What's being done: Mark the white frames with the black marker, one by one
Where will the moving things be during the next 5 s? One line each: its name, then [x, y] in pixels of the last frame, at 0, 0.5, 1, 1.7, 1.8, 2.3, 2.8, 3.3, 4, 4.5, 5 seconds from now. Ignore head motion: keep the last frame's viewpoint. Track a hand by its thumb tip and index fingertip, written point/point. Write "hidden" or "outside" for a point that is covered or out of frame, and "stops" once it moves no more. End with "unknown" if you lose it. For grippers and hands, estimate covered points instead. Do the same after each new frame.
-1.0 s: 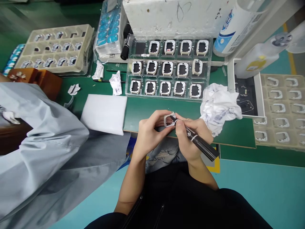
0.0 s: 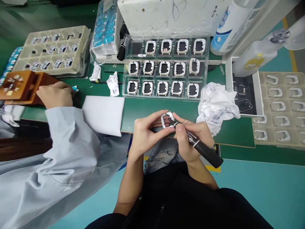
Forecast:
black marker: [198, 144] [198, 142] [199, 146] [197, 145] [198, 147] [197, 146] [198, 148] [198, 143] [196, 141] [194, 142] [189, 145]
white square frame: [168, 120] [168, 120] [128, 46] hidden hidden hidden [135, 47] stops
white square frame: [151, 48] [151, 48] [151, 48] [151, 48] [151, 48] [152, 44] [158, 98] [165, 117] [167, 118] stops
left hand: [177, 131]/[169, 112] [178, 131]/[170, 112] [136, 54]/[131, 48] [150, 51]/[151, 44] [152, 52]/[152, 44] [150, 54]/[149, 35] [161, 95]/[155, 88] [173, 125]/[164, 109] [173, 124]/[169, 114] stops
right hand: [176, 125]/[180, 129] [179, 124]/[182, 128] [182, 127]/[184, 133] [183, 126]/[184, 132] [183, 127]/[184, 133] [182, 126]/[185, 132] [181, 129]/[185, 132] [179, 125]/[183, 128] [173, 122]/[177, 126] [174, 122]/[176, 126] [171, 123]/[172, 125]

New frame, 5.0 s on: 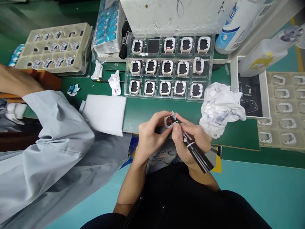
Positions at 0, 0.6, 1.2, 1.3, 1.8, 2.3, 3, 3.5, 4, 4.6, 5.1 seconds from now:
black marker: [193, 148] [196, 145] [197, 142] [196, 143] [201, 143] [198, 140] [199, 141] [200, 141] [202, 147] [201, 143] [210, 144]
left hand: [173, 125]/[172, 115] [177, 126]/[171, 115] [178, 126]/[171, 115] [179, 127]/[171, 115] [182, 129]/[171, 114] [182, 129]/[171, 114] [180, 129]/[171, 115] [181, 129]/[171, 115] [182, 134]/[170, 114] [183, 132]/[171, 114] [179, 128]/[174, 112]
right hand: [174, 125]/[175, 127] [176, 122]/[177, 127] [177, 121]/[179, 128] [177, 122]/[178, 128] [180, 122]/[181, 130] [180, 121]/[181, 128] [179, 122]/[180, 128] [179, 122]/[181, 128] [181, 127]/[184, 131] [180, 124]/[183, 129] [190, 124]/[191, 129]

